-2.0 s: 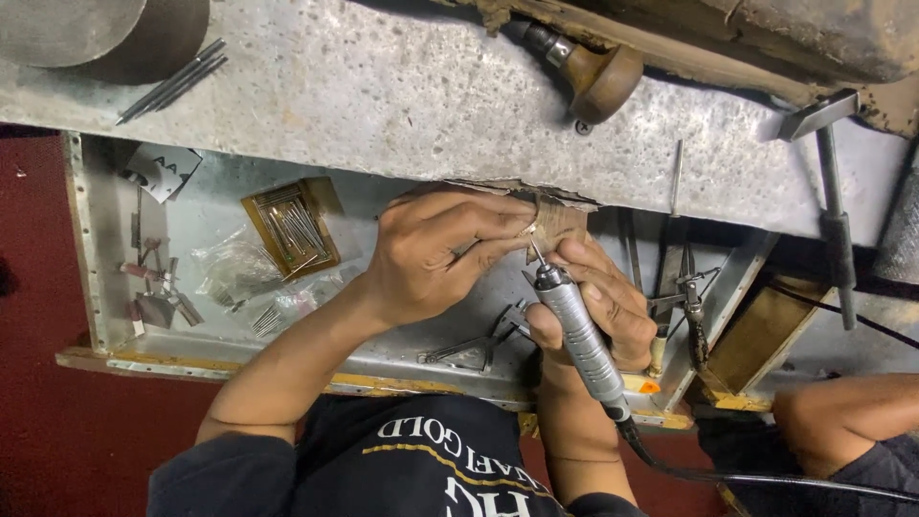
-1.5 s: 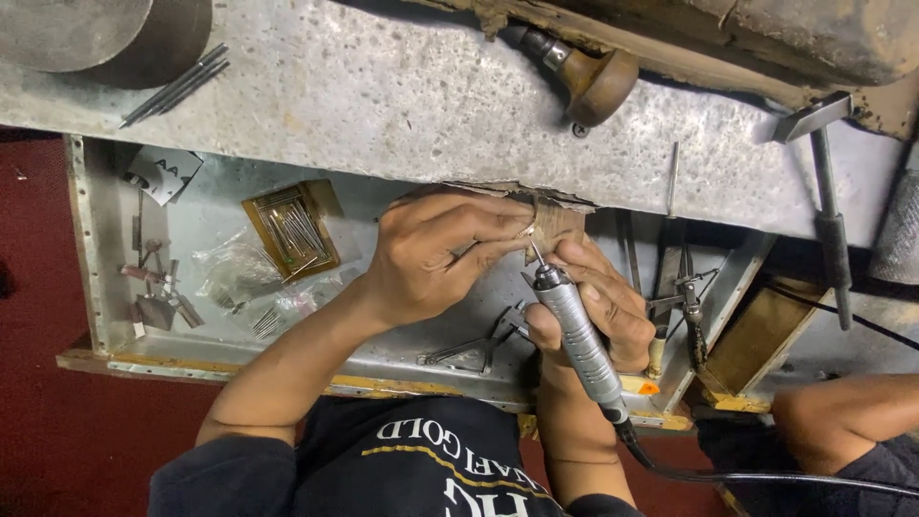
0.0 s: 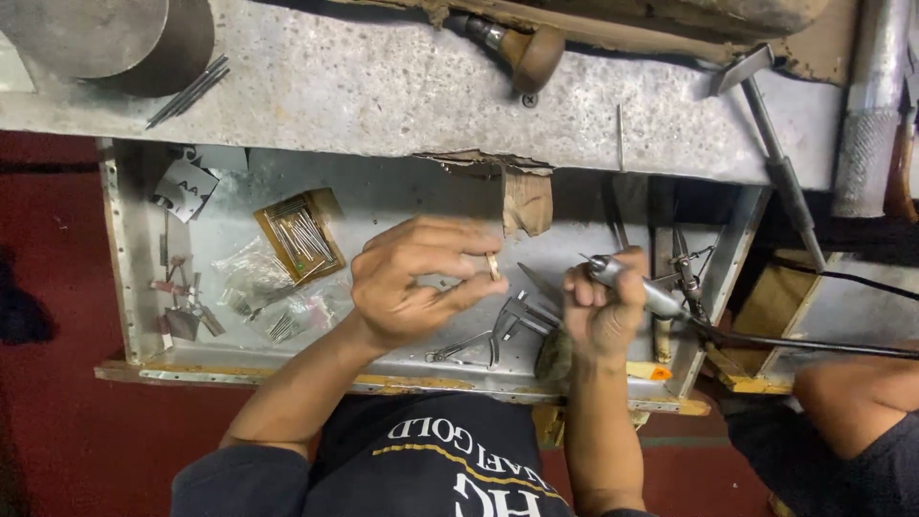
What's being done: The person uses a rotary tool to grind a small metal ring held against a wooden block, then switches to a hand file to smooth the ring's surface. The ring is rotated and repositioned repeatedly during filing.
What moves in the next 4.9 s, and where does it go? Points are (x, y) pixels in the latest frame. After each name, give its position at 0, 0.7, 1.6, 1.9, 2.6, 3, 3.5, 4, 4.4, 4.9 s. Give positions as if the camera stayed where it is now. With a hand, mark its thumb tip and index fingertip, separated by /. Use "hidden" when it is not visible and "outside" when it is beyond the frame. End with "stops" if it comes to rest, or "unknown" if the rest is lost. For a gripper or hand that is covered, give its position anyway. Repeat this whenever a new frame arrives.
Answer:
small metal ring: (492, 266) (503, 292) (468, 239) (477, 230) (496, 223) (496, 223) (497, 221) (489, 278) (490, 239) (500, 232)
silver rotary tool with black cable: (635, 287) (591, 241) (589, 231) stops
left hand: (506, 280)/(482, 270) (498, 291)/(502, 287) (467, 245)/(469, 235) (486, 244)/(478, 228) (496, 240)/(497, 220) (499, 244)/(497, 223) (493, 230)/(497, 223) (494, 272)/(504, 260) (492, 246)/(495, 225) (499, 232)/(499, 219)
right hand: (630, 272)/(613, 264) (589, 241)/(571, 236) (602, 281)/(606, 285) (556, 304)/(564, 303) (562, 317)/(567, 316) (552, 322)/(555, 321) (557, 326)/(565, 327) (590, 309)/(589, 304) (563, 302)/(562, 266) (572, 303)/(569, 276)

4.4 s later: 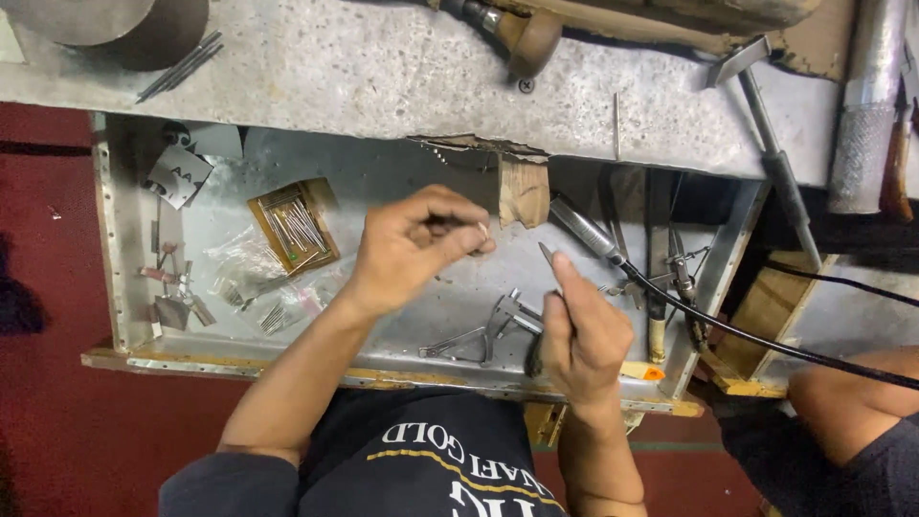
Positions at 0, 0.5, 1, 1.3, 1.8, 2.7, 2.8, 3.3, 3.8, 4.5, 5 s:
slim metal hand file: hidden (552, 270) (535, 279) (532, 281) stops
left hand: (485, 237)/(489, 216) (493, 224)/(493, 211) stops
right hand: (556, 295)/(555, 259) (565, 298)/(562, 270) (574, 324)/(553, 308) (564, 323)/(563, 313) (570, 336)/(566, 315) (585, 336)/(568, 315) (583, 334)/(569, 316) (589, 333)/(572, 315) (601, 331)/(573, 312) (594, 328)/(569, 311) (591, 323)/(569, 309)

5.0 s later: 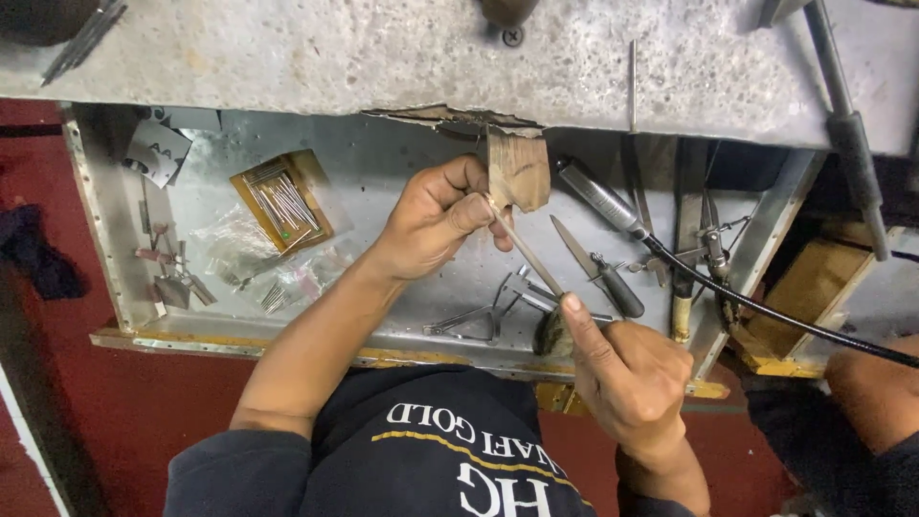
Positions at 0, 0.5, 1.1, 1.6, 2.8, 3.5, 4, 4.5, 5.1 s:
small metal ring: (488, 201) (488, 202) (490, 201) (489, 201) (488, 201) (488, 201) (486, 200) (488, 203) (499, 231)
slim metal hand file: (533, 260) (533, 260) (538, 260) (535, 260) (533, 257) (531, 256) (529, 255) (565, 241) (527, 277)
left hand: (487, 208)/(486, 208) (488, 207)/(486, 207) (490, 206)/(485, 206) (486, 205)/(487, 207) (486, 205)/(486, 210) (487, 206)/(485, 212) (486, 204)/(485, 208) (483, 207)/(484, 194) (506, 247)/(503, 229)
right hand: (603, 314)/(575, 303) (606, 313)/(575, 303) (605, 314)/(582, 304) (599, 309)/(576, 303) (599, 315)/(574, 300) (610, 311)/(573, 296) (608, 312)/(570, 295) (608, 305)/(583, 285) (551, 332)/(542, 313)

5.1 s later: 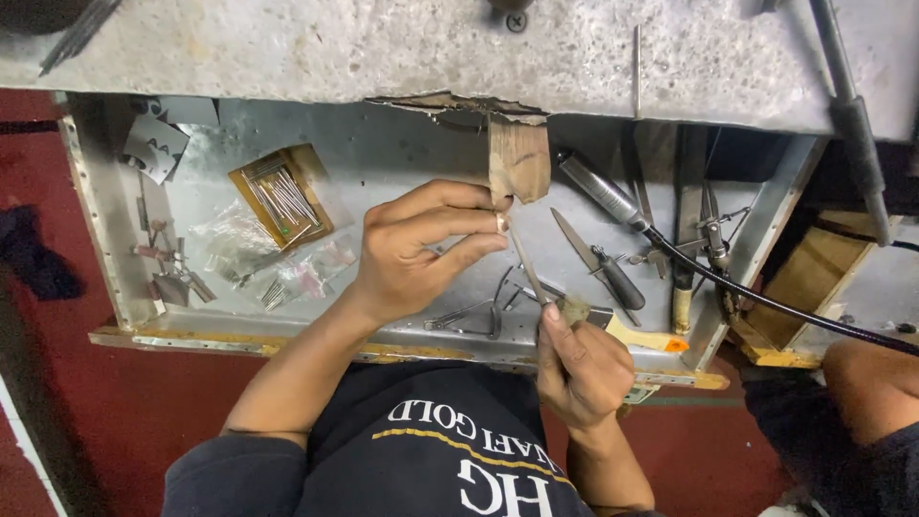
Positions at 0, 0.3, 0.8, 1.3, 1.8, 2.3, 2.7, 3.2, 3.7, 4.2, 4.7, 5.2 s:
small metal ring: (501, 223) (498, 214) (476, 212) (498, 205) (499, 204) (497, 204) (498, 206) (498, 209) (500, 209) (501, 208) (501, 210) (517, 287)
slim metal hand file: (528, 270) (534, 276) (533, 270) (528, 261) (528, 261) (527, 263) (530, 264) (528, 266) (529, 263) (529, 261) (528, 260) (540, 296)
left hand: (508, 239)/(506, 220) (504, 239)/(496, 215) (477, 215)/(474, 197) (491, 199)/(499, 195) (492, 198)/(499, 196) (489, 201)/(491, 192) (493, 207)/(487, 189) (491, 212)/(488, 189) (491, 210)/(488, 189) (494, 210)/(487, 191) (493, 211)/(487, 190) (508, 281)/(518, 270)
right hand: (553, 324)/(544, 305) (558, 327)/(556, 318) (554, 320)/(556, 310) (557, 316)/(544, 304) (558, 316)/(543, 303) (555, 317)/(552, 307) (562, 320)/(556, 308) (561, 319)/(555, 308) (556, 317)/(553, 308) (557, 315)/(554, 306) (563, 314)/(554, 299) (524, 301)/(533, 277)

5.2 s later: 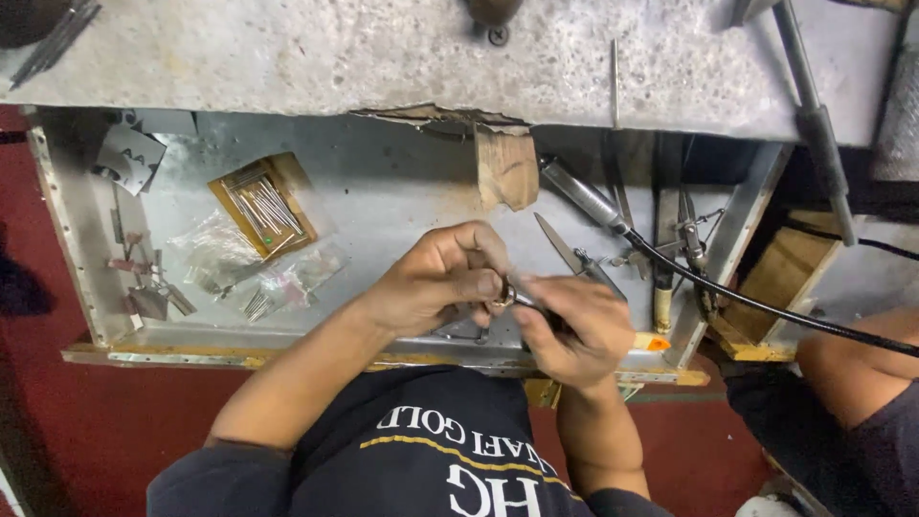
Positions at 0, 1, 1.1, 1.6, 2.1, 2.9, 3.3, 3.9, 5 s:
small metal ring: (505, 292) (479, 211) stops
slim metal hand file: (528, 300) (518, 269) (518, 269) (520, 263) (522, 265) (520, 262) (517, 263) (515, 261) (510, 259)
left hand: (497, 286)/(505, 275) (481, 218)/(480, 214) (481, 219)/(479, 212) (479, 220)/(476, 207) (479, 218)/(475, 210) (481, 216)/(476, 210) (481, 215)/(478, 211) stops
right hand: (513, 305)/(521, 282) (561, 322)/(558, 311) (563, 319)/(559, 310) (576, 315)/(563, 305) (586, 324)/(570, 310) (580, 324)/(565, 309) (570, 321)/(562, 306) (568, 315)/(555, 306) (565, 311)/(547, 302)

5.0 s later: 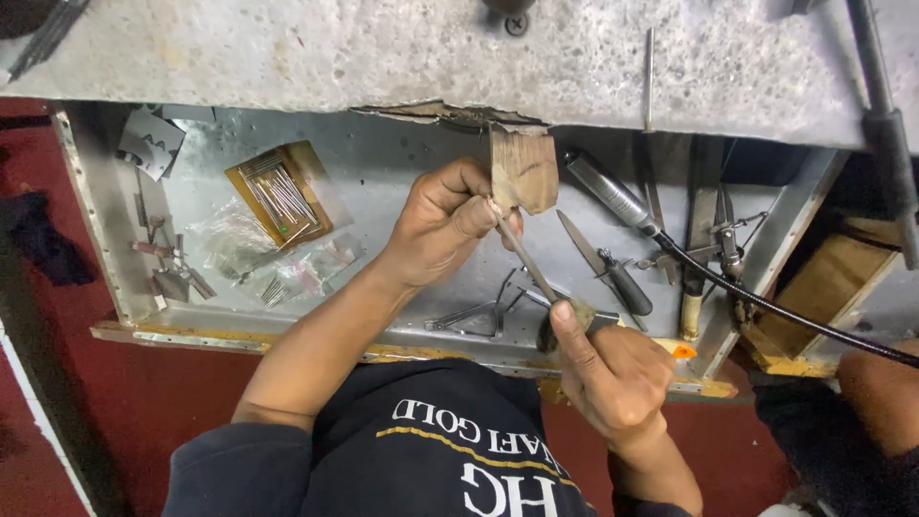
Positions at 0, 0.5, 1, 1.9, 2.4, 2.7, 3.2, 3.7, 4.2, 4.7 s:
slim metal hand file: (527, 260) (524, 260) (521, 261) (519, 258) (520, 257) (519, 257) (565, 288) (520, 260) stops
right hand: (583, 317)/(564, 309) (575, 314)/(558, 310) (576, 323)/(554, 311) (567, 322)/(552, 310) (579, 317)/(553, 307) (580, 328)/(534, 305) (587, 339)/(581, 330) (564, 313)/(549, 308) (567, 323)/(531, 299) (572, 325)/(533, 302)

